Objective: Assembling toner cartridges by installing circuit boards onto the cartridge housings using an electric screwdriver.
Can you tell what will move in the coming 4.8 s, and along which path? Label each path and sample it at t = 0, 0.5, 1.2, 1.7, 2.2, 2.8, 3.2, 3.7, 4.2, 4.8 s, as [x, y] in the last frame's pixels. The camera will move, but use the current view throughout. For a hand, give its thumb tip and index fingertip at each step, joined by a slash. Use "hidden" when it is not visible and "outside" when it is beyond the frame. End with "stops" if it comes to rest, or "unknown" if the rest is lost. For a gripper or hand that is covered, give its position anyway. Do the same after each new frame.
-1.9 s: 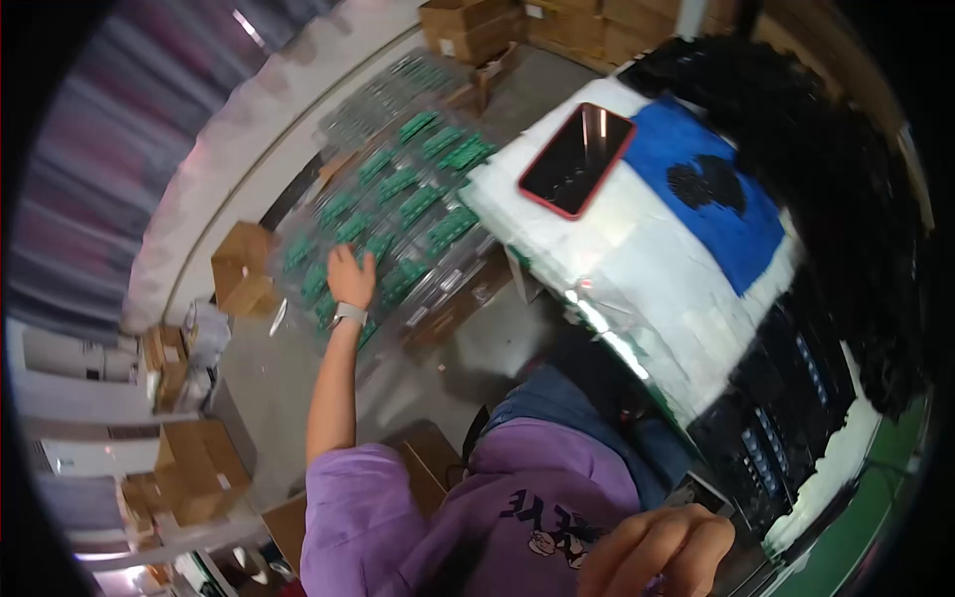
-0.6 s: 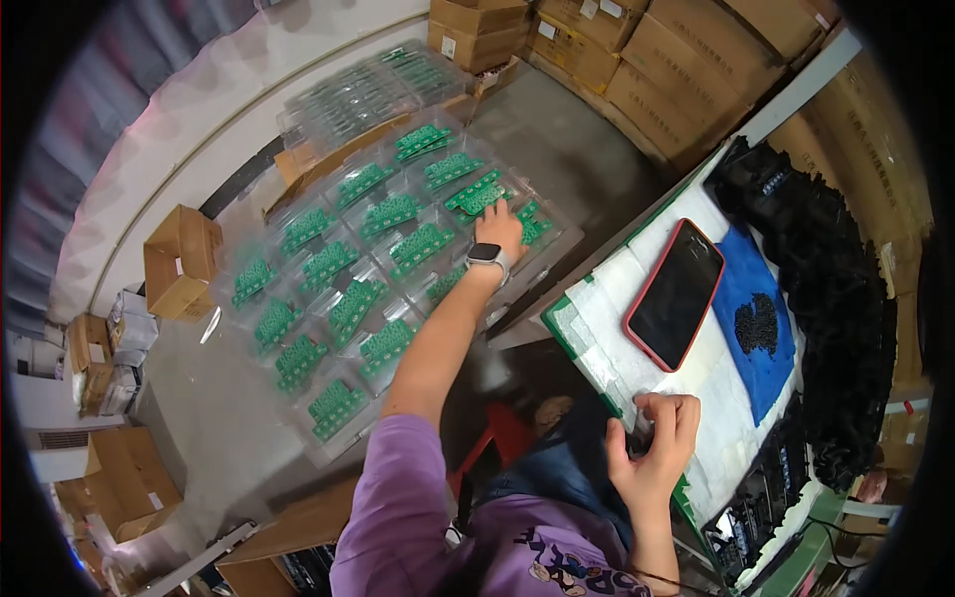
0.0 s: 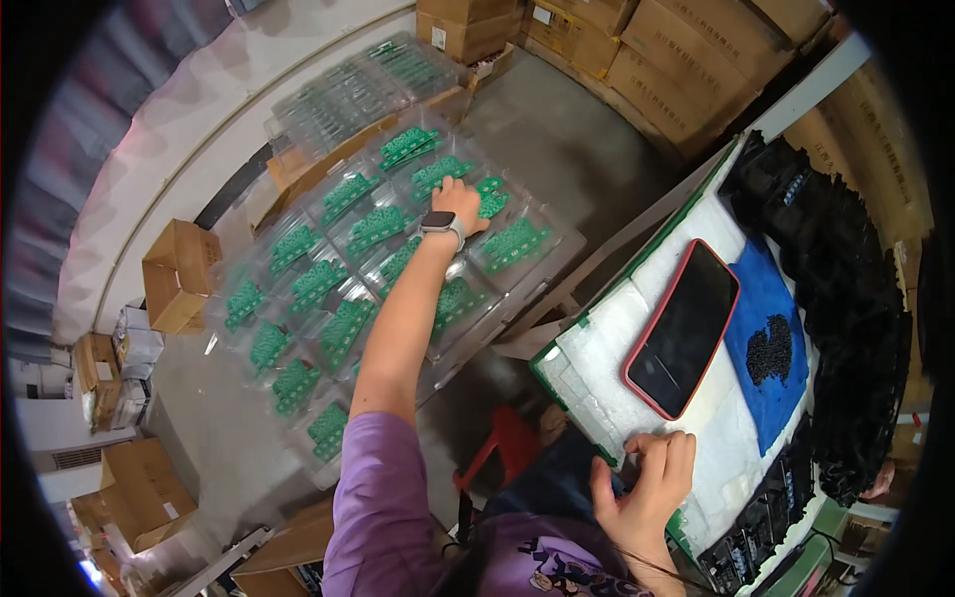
green circuit board: hidden hidden hidden [384, 118] [692, 549] outside [725, 569] [720, 566] [732, 573] [732, 573]
green circuit board: hidden hidden hidden hidden hidden [756, 556] [762, 538] [762, 540] [795, 557] [788, 558]
green circuit board: hidden hidden hidden hidden hidden [774, 542] [778, 524] [780, 523] [808, 528] [796, 509]
left hand: [481, 221]/[469, 195] [411, 159]/[394, 130] [407, 156]/[394, 134] [371, 114]/[402, 111] [690, 558]/[707, 519] [765, 562]/[748, 553] [775, 547]/[754, 532] [777, 546]/[756, 532] [799, 549]/[798, 534] [821, 492]/[798, 509]
right hand: [611, 464]/[637, 451] [601, 470]/[631, 445] [595, 474]/[616, 455] [589, 442]/[612, 439] outside outside [720, 591]/[727, 587] [711, 590]/[729, 581] [788, 560]/[821, 551] [790, 556]/[804, 553]

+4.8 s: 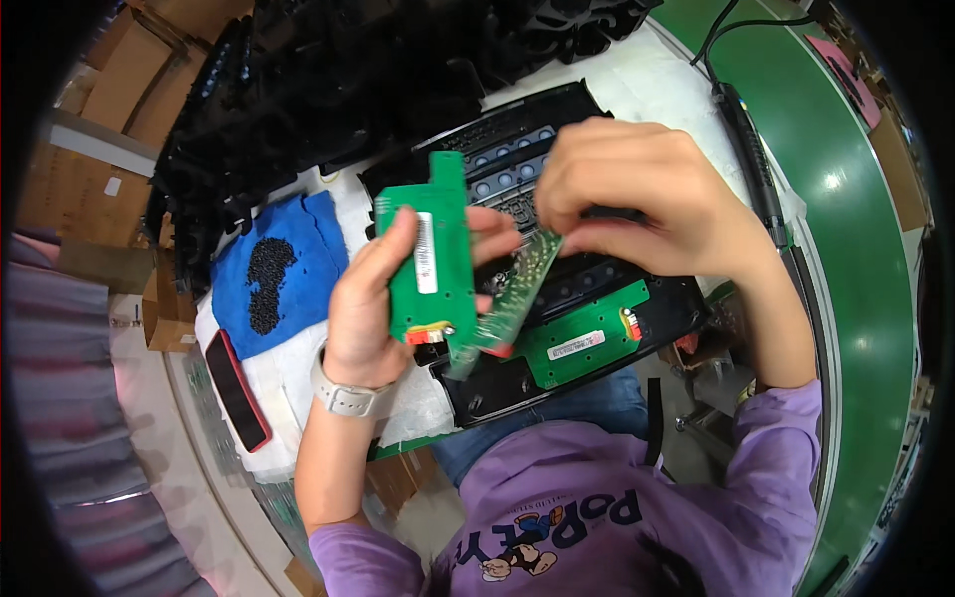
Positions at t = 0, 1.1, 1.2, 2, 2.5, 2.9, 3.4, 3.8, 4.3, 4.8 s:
green circuit board: [516, 296] [551, 281] stops
green circuit board: [427, 257] [407, 287] [407, 286] [461, 160] [508, 99] [492, 209] [493, 198] [495, 206] [480, 202] [487, 210]
black electric screwdriver: [749, 161] [749, 161] [749, 161] [749, 161] [749, 161] [749, 161] [749, 161] [749, 161] [749, 161] [738, 136]
left hand: [398, 200]/[480, 209] [372, 254]/[436, 228] [373, 254]/[436, 227] [428, 164]/[412, 129] [434, 144]/[431, 117] [408, 254]/[397, 220] [408, 255]/[398, 220] [404, 253]/[396, 220] [399, 257]/[401, 223] [274, 278]/[271, 274]
right hand: [577, 237]/[575, 204] [583, 279]/[554, 245] [583, 280]/[554, 247] [515, 113]/[485, 98] [527, 117]/[513, 106] [549, 229]/[550, 223] [552, 224]/[554, 217] [549, 218]/[557, 203] [553, 201]/[541, 175] [702, 156]/[707, 135]

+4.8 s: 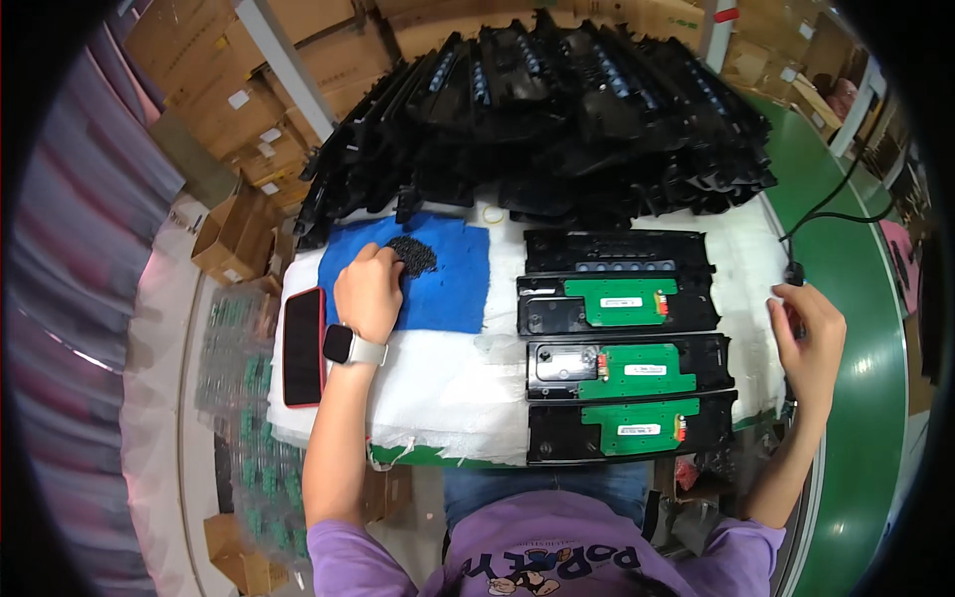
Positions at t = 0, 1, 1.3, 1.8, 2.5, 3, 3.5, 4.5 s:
black electric screwdriver: [795, 306] [859, 337] [818, 186] [752, 240] [753, 217] [739, 219] [714, 180] [634, 175]
handful of small black screws: [397, 264] hidden hidden [554, 302] [550, 308] [547, 311] [531, 309] [534, 303]
left hand: [399, 268]/[397, 263] [509, 260]/[530, 272] [598, 290]/[608, 282] [580, 308]/[590, 297] [578, 313]/[585, 301] [578, 315]/[585, 303] [568, 316]/[577, 304] [567, 300]/[575, 292]
right hand: [769, 315]/[777, 301] [870, 362]/[857, 279] [892, 181]/[779, 61] [809, 196]/[741, 144] [783, 180]/[726, 136] [749, 165]/[695, 132] [706, 127]/[676, 121] [598, 200]/[603, 193]

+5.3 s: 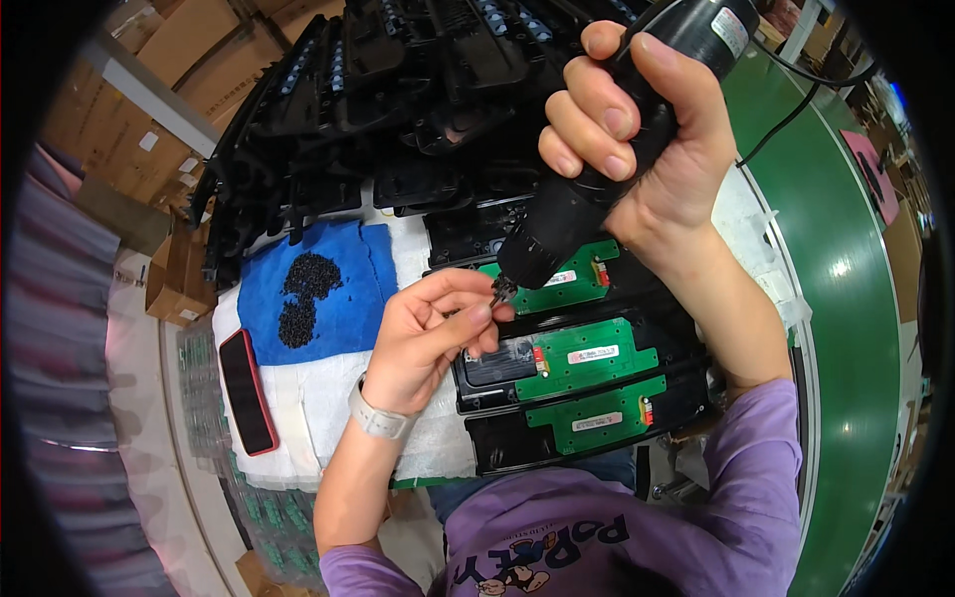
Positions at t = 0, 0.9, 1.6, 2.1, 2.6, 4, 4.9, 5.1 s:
black electric screwdriver: [624, 142] [546, 131] [654, 140] [633, 121] [618, 109] [671, 161] [680, 136] [665, 138]
handful of small black screws: [492, 301] hidden [483, 286] [492, 303] hidden [460, 312] hidden hidden
left hand: [480, 304]/[491, 288] [422, 257]/[446, 269] [468, 285]/[482, 289] [485, 296]/[486, 306] [426, 267]/[447, 254] [492, 299]/[488, 305] [432, 273]/[446, 261] [427, 265]/[443, 255]
right hand: [658, 38]/[600, 33] [473, 186]/[495, 189] [720, 69]/[639, 31] unknown

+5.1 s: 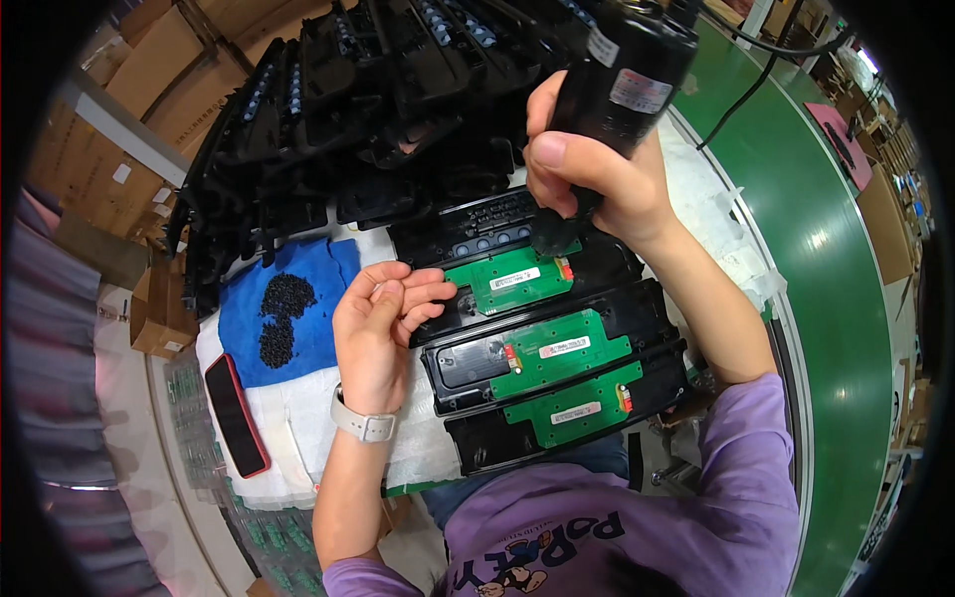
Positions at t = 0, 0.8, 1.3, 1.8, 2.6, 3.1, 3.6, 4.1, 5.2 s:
black electric screwdriver: [604, 127] [594, 134] [585, 127] [496, 156] [674, 166] [685, 125] [659, 116] [640, 111] [686, 198]
left hand: [393, 276]/[408, 265] [412, 272]/[424, 268] [411, 278]/[420, 267] [420, 285]/[421, 275] [469, 337]/[453, 318] [415, 286]/[434, 280] [366, 276]/[389, 273] [392, 270]/[404, 268] [488, 318]/[485, 317]
right hand: [540, 142]/[540, 133] [527, 149]/[534, 157] [527, 133]/[530, 144] [478, 217]/[490, 181] [638, 156]/[615, 158] [644, 102]/[628, 114] [611, 109]/[608, 115] [589, 112]/[592, 120] [763, 149]/[692, 111]

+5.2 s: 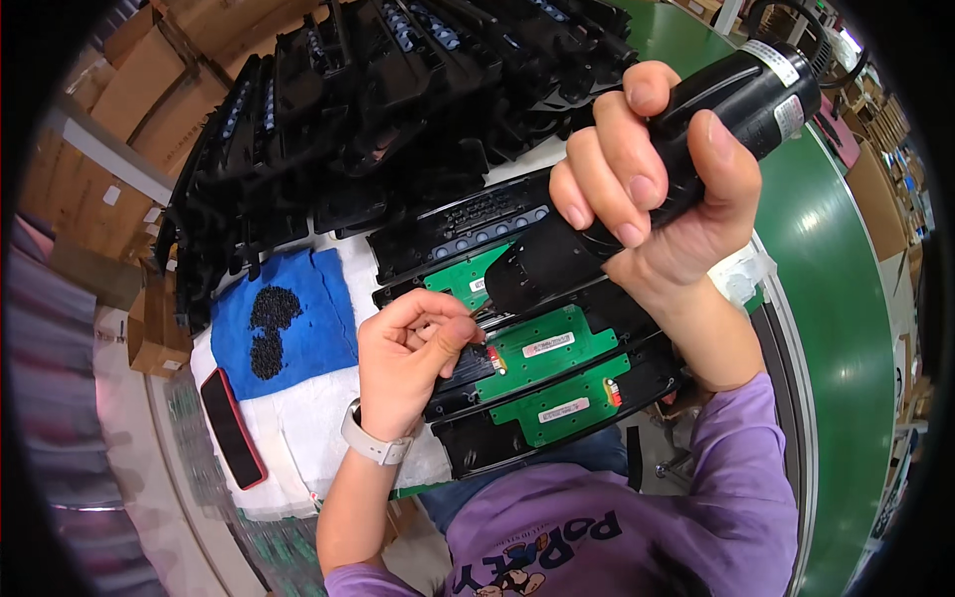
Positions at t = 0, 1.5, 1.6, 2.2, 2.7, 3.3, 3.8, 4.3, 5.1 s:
black electric screwdriver: [649, 179] [606, 143] [602, 145] [608, 149] [602, 147] [573, 155] [631, 188] [626, 192] [601, 184]
left hand: [468, 318]/[466, 317] [367, 279]/[387, 268] [366, 277]/[387, 268] [390, 277]/[406, 276] [392, 286]/[404, 283] [388, 283]/[397, 274] [463, 319]/[465, 308] [481, 331]/[469, 321] [460, 328]/[450, 318]
right hand: [729, 121]/[647, 89] [543, 152]/[542, 159] [540, 155]/[541, 162] [542, 163]/[544, 166] [538, 160]/[538, 144] [498, 213]/[517, 200] [717, 130]/[638, 108] [660, 110]/[590, 96] [629, 90]/[605, 121]

